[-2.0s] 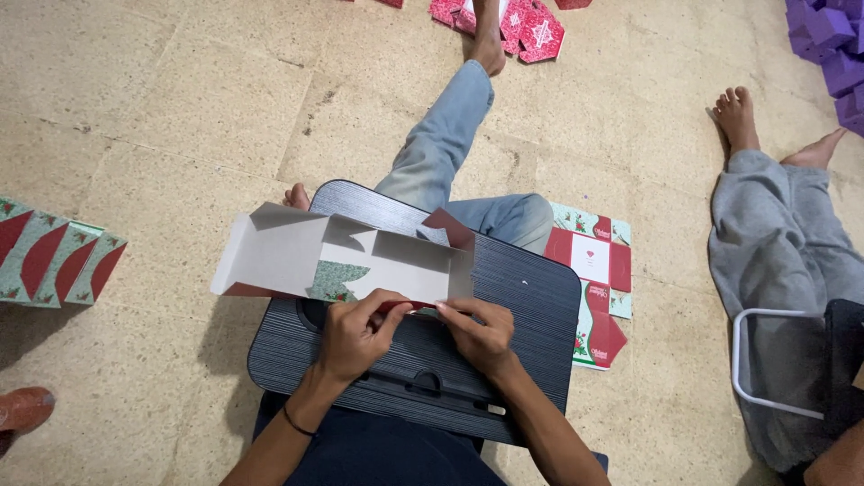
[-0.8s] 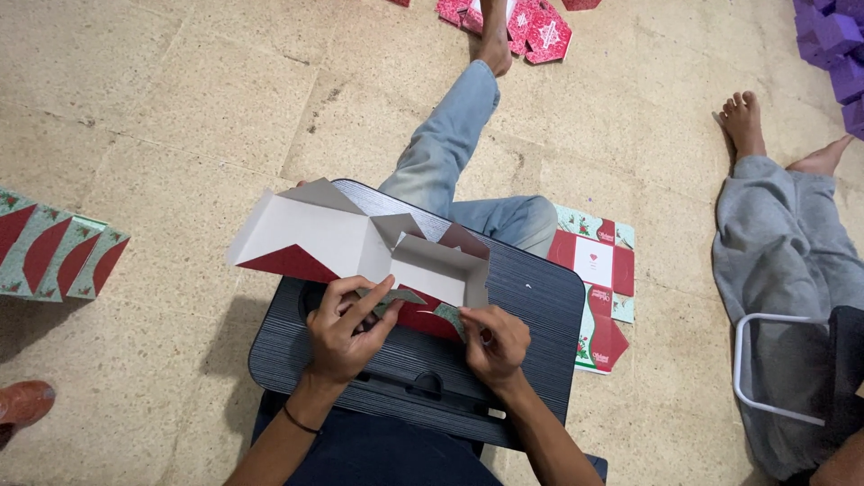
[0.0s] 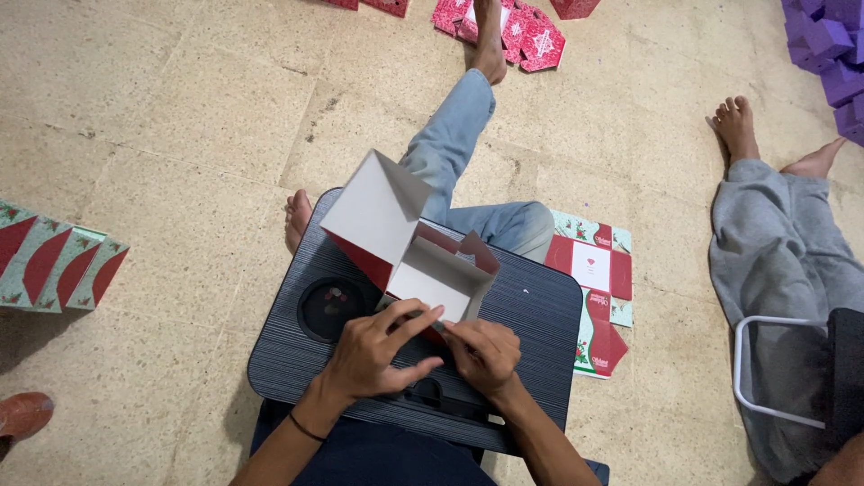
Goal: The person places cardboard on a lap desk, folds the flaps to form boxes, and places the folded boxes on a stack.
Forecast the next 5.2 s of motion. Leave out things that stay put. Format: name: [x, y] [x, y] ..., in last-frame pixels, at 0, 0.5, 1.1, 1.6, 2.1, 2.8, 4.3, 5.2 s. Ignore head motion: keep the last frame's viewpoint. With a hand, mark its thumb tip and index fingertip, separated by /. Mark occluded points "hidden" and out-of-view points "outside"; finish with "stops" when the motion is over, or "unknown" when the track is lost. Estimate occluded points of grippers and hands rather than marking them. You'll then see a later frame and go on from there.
red and green floral cardboard box: [412, 254] [444, 246] [450, 248] [462, 268] [458, 275] [467, 282] stops
left hand: [441, 356]/[445, 311] [384, 311]/[376, 290] [403, 361]/[450, 335] [364, 316]/[396, 298] [398, 321]/[416, 311] [404, 322]/[411, 316] [412, 322]/[399, 309] [414, 316]/[411, 315]
right hand: [443, 327]/[445, 325] [530, 306]/[518, 294] [504, 299]/[477, 283] [456, 320]/[448, 317] [439, 326]/[457, 308] [448, 320]/[465, 309] [439, 335]/[441, 331] [441, 331]/[440, 328]

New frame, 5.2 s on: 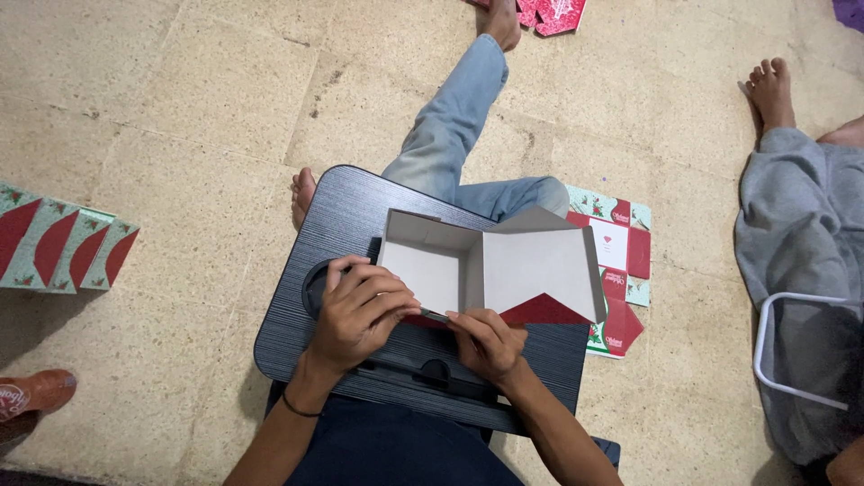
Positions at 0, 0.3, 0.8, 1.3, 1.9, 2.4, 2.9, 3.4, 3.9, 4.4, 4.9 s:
red and green floral cardboard box: [479, 267] [481, 261] [465, 239] [455, 223] [455, 228] [450, 233] [451, 245] [451, 280] stops
left hand: [420, 304]/[418, 303] [435, 318]/[437, 316] [385, 272]/[385, 250] [407, 259]/[393, 250] [396, 269]/[399, 247] [388, 273]/[390, 213] [388, 272]/[391, 216] [390, 272]/[411, 234] [387, 273]/[419, 256] [410, 282]/[417, 255] [420, 368]/[404, 233]
right hand: [449, 317]/[448, 315] [458, 310]/[450, 309] [480, 289]/[465, 291] [484, 280]/[483, 285] [490, 271]/[496, 254] [489, 272]/[498, 247] [490, 273]/[502, 253] [488, 276]/[498, 254] [491, 277]/[490, 269] [481, 279]/[483, 265] [485, 273]/[487, 233]

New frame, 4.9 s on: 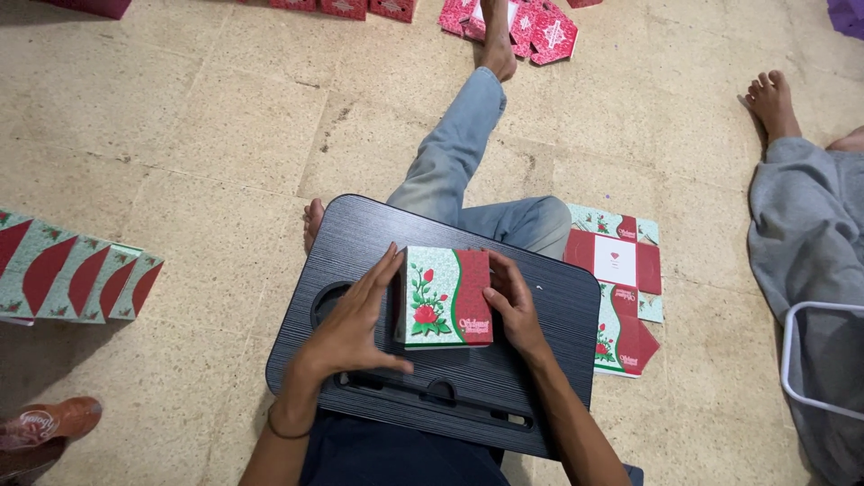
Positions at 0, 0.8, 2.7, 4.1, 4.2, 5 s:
red and green floral cardboard box: [445, 297] [226, 230] [413, 234] hidden hidden hidden
left hand: [422, 382]/[403, 253] [251, 290]/[149, 240] [381, 332]/[326, 193] unknown
right hand: [485, 290]/[485, 251] [509, 278]/[497, 254] [501, 259]/[495, 240] [491, 288]/[481, 244] [484, 287]/[481, 244] [487, 308]/[484, 266]

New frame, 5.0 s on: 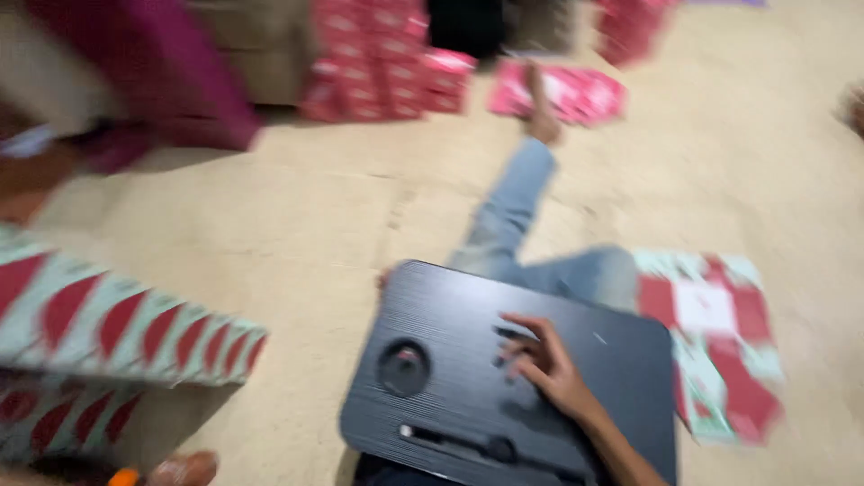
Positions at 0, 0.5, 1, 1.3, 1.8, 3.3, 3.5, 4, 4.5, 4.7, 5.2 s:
flat floral cardboard box blank: [710, 337] [710, 337] [710, 337] [710, 337] [710, 337] [676, 336] [558, 323] [443, 371] [442, 369] [438, 370] [419, 370]
right hand: [514, 358]/[510, 318] [654, 339]/[663, 327] [662, 367]/[673, 350] [665, 356]/[676, 345] [669, 356]/[677, 358] [646, 407]/[639, 391] [572, 409]/[570, 394] [538, 437]/[532, 424] [563, 407]/[573, 388] [549, 408]/[563, 386] [480, 435]/[477, 392]

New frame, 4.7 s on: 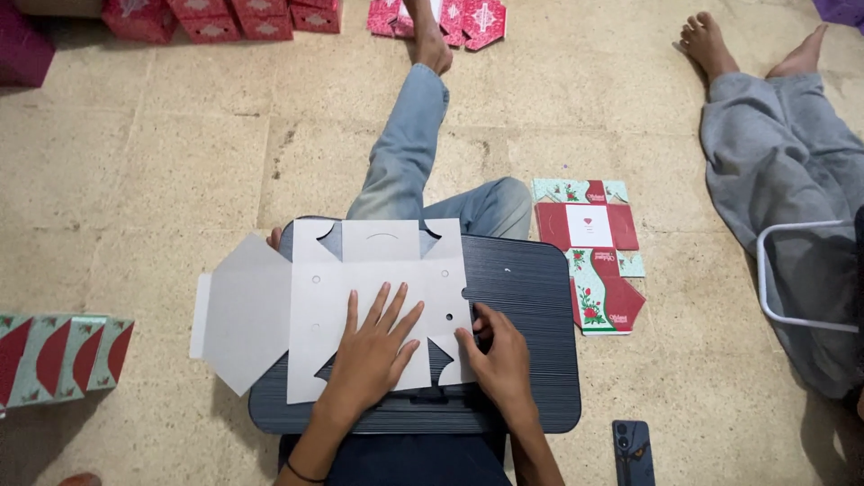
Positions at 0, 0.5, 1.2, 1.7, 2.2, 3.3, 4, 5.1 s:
flat floral cardboard box blank: [344, 311] [325, 315] [340, 318] [328, 313] [327, 311] [348, 312] [455, 313] [466, 301]
left hand: [420, 344]/[424, 303] [388, 326]/[389, 287] [419, 347]/[413, 302] [415, 338]/[412, 297] [412, 336]/[409, 295] [341, 319]/[312, 273] [374, 309]/[352, 276] [378, 335]/[372, 273]
right hand: [461, 329]/[472, 306] [397, 370]/[389, 329] [439, 321]/[438, 312] [425, 269]/[436, 271] [424, 285]/[439, 285] [412, 314]/[408, 284] [401, 333]/[374, 298] [399, 335]/[387, 288]

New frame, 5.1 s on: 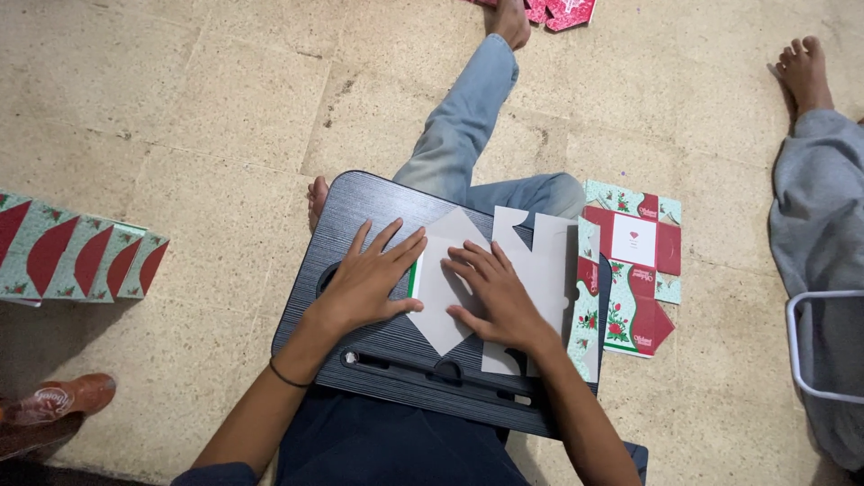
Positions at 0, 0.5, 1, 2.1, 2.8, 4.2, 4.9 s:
flat floral cardboard box blank: [506, 290] [510, 295] [519, 296] [525, 294] [524, 300] [520, 299] [516, 299]
left hand: [423, 306]/[428, 243] [427, 312]/[434, 241] [432, 311]/[434, 253] [431, 289]/[454, 221] [422, 287]/[446, 250] [436, 365]/[443, 264] [418, 327]/[430, 299]
right hand: [444, 310]/[439, 261] [431, 306]/[411, 284] [430, 297]/[417, 265] [437, 301]/[427, 286] [456, 277]/[456, 258] [465, 266]/[468, 252] [464, 269]/[469, 254]

